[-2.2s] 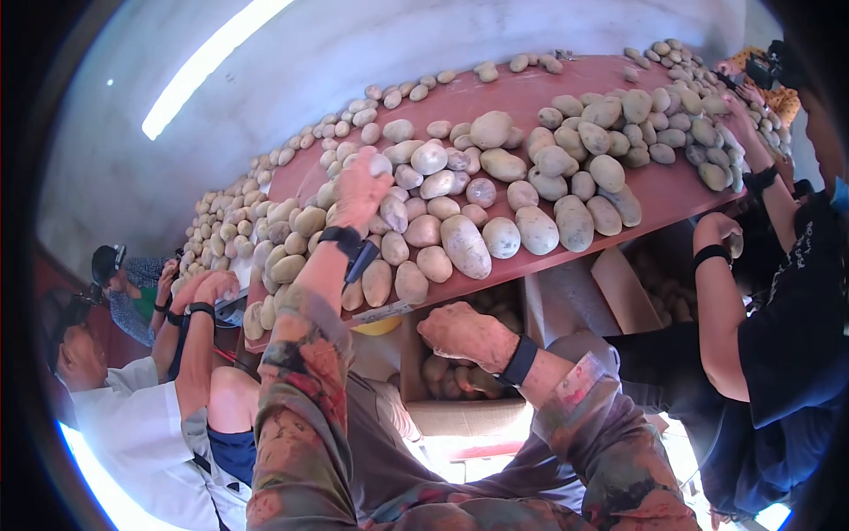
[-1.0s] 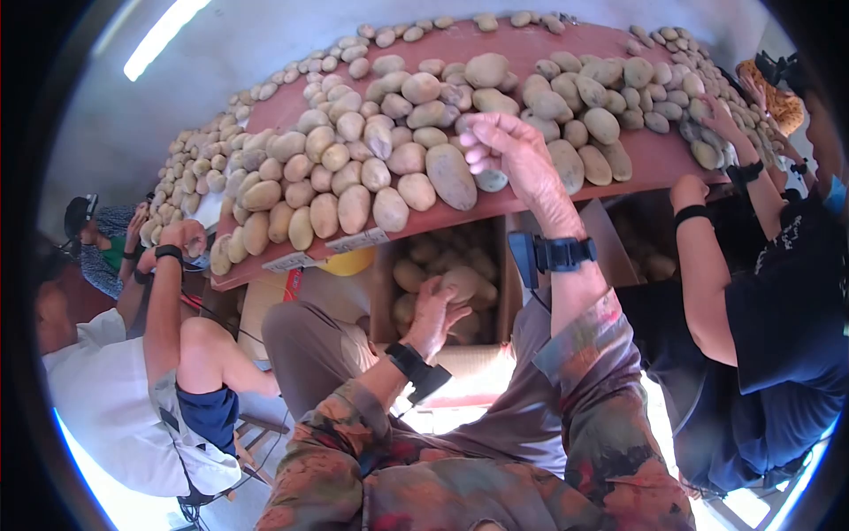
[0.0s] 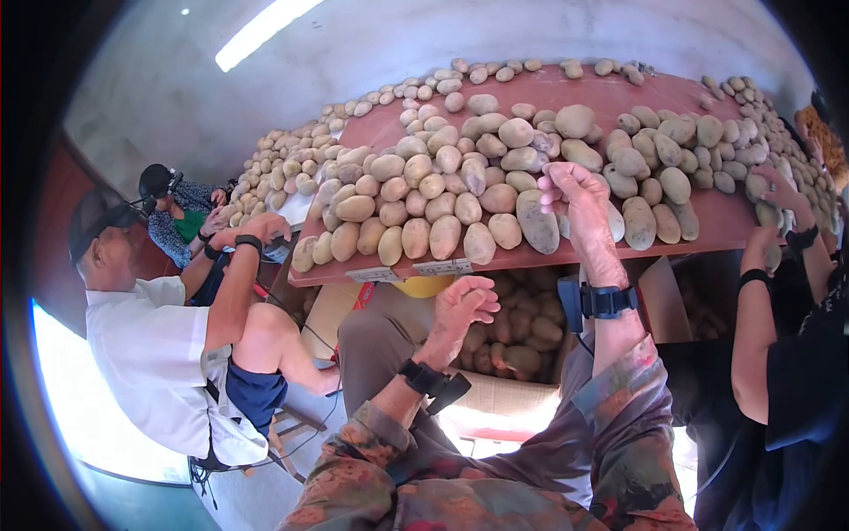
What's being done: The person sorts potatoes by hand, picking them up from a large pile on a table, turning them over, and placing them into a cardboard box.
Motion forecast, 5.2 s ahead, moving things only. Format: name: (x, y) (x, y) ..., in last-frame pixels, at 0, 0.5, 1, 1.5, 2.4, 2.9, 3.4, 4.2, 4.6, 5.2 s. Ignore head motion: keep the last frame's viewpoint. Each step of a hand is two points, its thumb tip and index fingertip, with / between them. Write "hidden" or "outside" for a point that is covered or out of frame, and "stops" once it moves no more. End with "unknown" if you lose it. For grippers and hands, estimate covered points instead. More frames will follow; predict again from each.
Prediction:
tan oval potato: (431, 186) (431, 186) (433, 185) (459, 204) hidden hidden hidden hidden hidden hidden
plump yellowish potato: (417, 170) (417, 170) (417, 170) (417, 170) (417, 170) (417, 170) (417, 173) (423, 164) (475, 244) hidden
left hand: (482, 290)/(490, 283) (458, 261)/(463, 253) (436, 203)/(435, 174) (450, 202)/(449, 187) (495, 292)/(502, 288) (424, 203)/(413, 184) (439, 184)/(429, 162) (422, 168)/(411, 155) (443, 225)/(473, 230) (485, 311)/(491, 315)
right hand: (552, 166)/(544, 172) (560, 163)/(551, 171) (545, 171)/(538, 180) (544, 174)/(538, 183) (539, 183)/(535, 190) (533, 185)/(529, 191) (523, 194)/(520, 202) (522, 205)/(522, 206) (571, 164)/(565, 177) (563, 167)/(555, 175)

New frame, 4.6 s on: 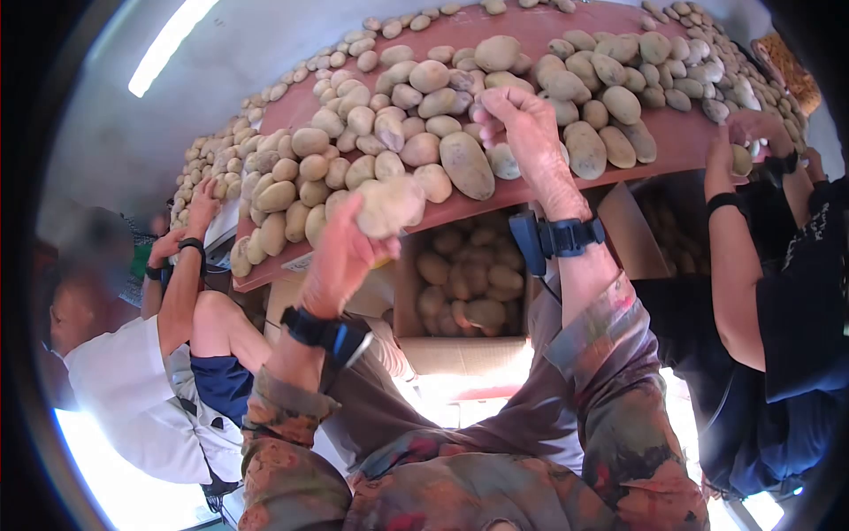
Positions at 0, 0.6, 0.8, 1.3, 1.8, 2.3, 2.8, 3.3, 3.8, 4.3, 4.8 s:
left hand: (350, 193)/(387, 190) (426, 275)/(435, 276) (436, 284)/(448, 283) (436, 286)/(449, 286) (336, 178)/(351, 167) (341, 183)/(351, 173) (364, 198)/(375, 192) (370, 191)/(382, 185) (361, 187)/(371, 181) (367, 183)/(377, 177) (374, 186)/(384, 181)
right hand: (485, 92)/(480, 109) (476, 98)/(469, 109) (466, 102)/(460, 112) (455, 112)/(452, 123) (432, 144)/(435, 153) (457, 147)/(454, 128) (446, 167)/(443, 133) (446, 168)/(447, 135) (443, 165)/(451, 134) (449, 154)/(453, 125) (461, 134)/(465, 113)

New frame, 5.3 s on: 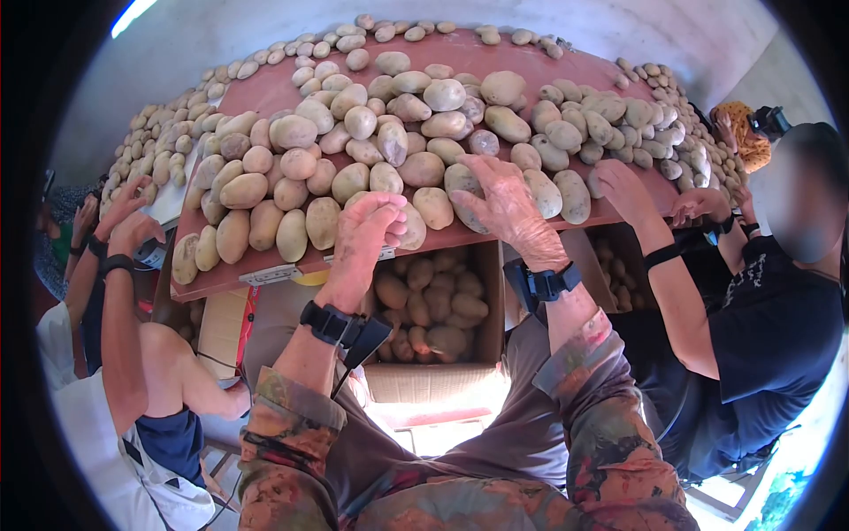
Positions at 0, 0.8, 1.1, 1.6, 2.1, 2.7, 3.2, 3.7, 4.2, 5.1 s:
left hand: (391, 205)/(402, 201) (390, 206)/(401, 202) (381, 194)/(393, 190) (351, 192)/(363, 182) (350, 188)/(362, 182) (371, 188)/(385, 184) (360, 188)/(374, 183) (373, 189)/(385, 185) (368, 187)/(379, 180) (370, 199)/(383, 196)
right hand: (458, 198)/(465, 157) (456, 199)/(465, 160) (455, 199)/(465, 159) (456, 197)/(464, 159) (456, 201)/(465, 161) (454, 196)/(466, 158) (456, 198)/(466, 160) (433, 254)/(426, 221) (435, 284)/(437, 278) (461, 208)/(444, 178)

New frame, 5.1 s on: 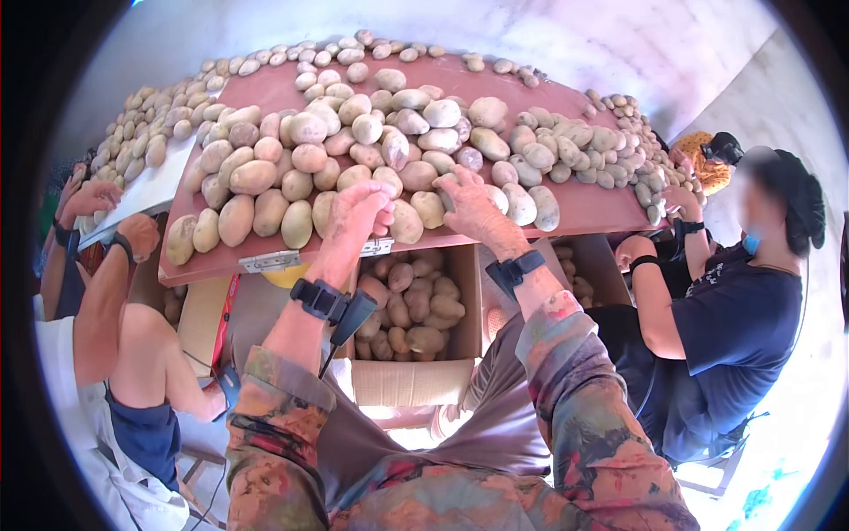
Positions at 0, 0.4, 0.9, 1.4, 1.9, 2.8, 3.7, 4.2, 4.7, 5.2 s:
left hand: (382, 192)/(392, 191) (397, 207)/(405, 207) (400, 215)/(407, 214) (396, 215)/(403, 213) (409, 183)/(417, 181) (436, 185)/(444, 183) (426, 172)/(432, 170) (427, 176)/(432, 173) (432, 180)/(436, 178) (440, 184)/(445, 183)
right hand: (451, 212)/(438, 185) (445, 210)/(437, 189) (449, 211)/(442, 188) (448, 213)/(445, 194) (449, 214)/(444, 192) (463, 220)/(455, 182) (519, 164)/(525, 146) (539, 169)/(543, 153) (536, 170)/(545, 152) (555, 166)/(572, 144)

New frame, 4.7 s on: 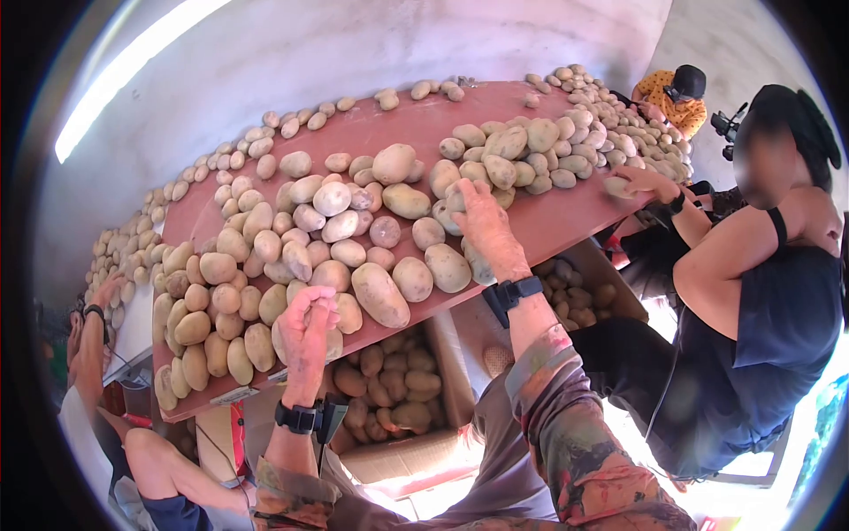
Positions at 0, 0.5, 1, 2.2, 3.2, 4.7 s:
long greyish potato: (478, 260) (478, 260) (478, 251) (488, 236) hidden (493, 235)
left hand: (322, 297)/(329, 290) (332, 298)/(340, 292) (356, 310)/(361, 304) (358, 317)/(361, 312) (371, 323)/(376, 318) (364, 324)/(365, 319)
right hand: (457, 217)/(460, 191) (473, 209)/(483, 173) (479, 270)/(474, 233) (492, 217)/(500, 192) (469, 192)/(478, 165) (410, 257)/(416, 243)

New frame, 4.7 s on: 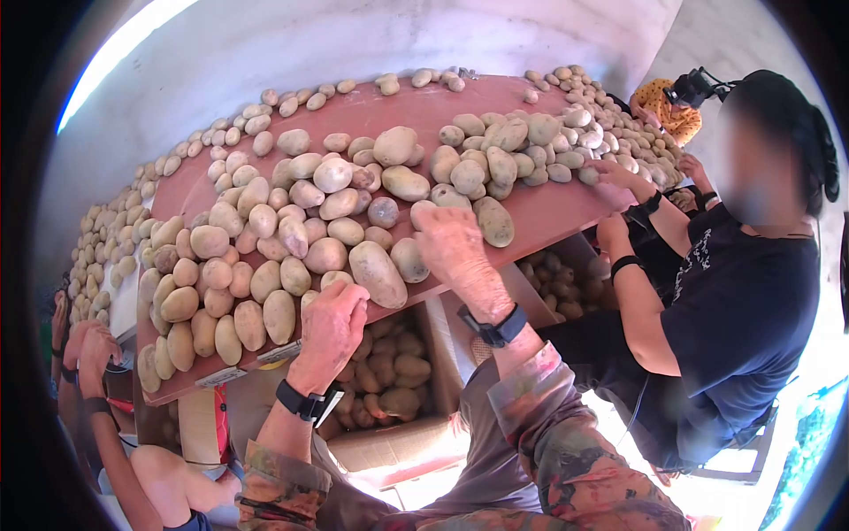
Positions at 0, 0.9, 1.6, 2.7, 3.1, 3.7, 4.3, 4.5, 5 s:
round pale potato: (410, 260) (410, 260) (410, 260) (410, 260) (410, 260) (410, 258) (417, 256) (417, 257) (450, 208)
pale oval potato: hidden (457, 231) (526, 215) (517, 211) stops
left hand: (364, 302)/(365, 297) (373, 307)/(374, 305) (379, 313)/(378, 310) unknown
right hand: (411, 237)/(418, 223) (453, 253)/(455, 215) (522, 213)/(537, 202) (455, 211)/(459, 201) (400, 238)/(409, 227) (412, 281)/(410, 244) (422, 281)/(411, 241) (422, 284)/(410, 240) (444, 229)/(457, 187)

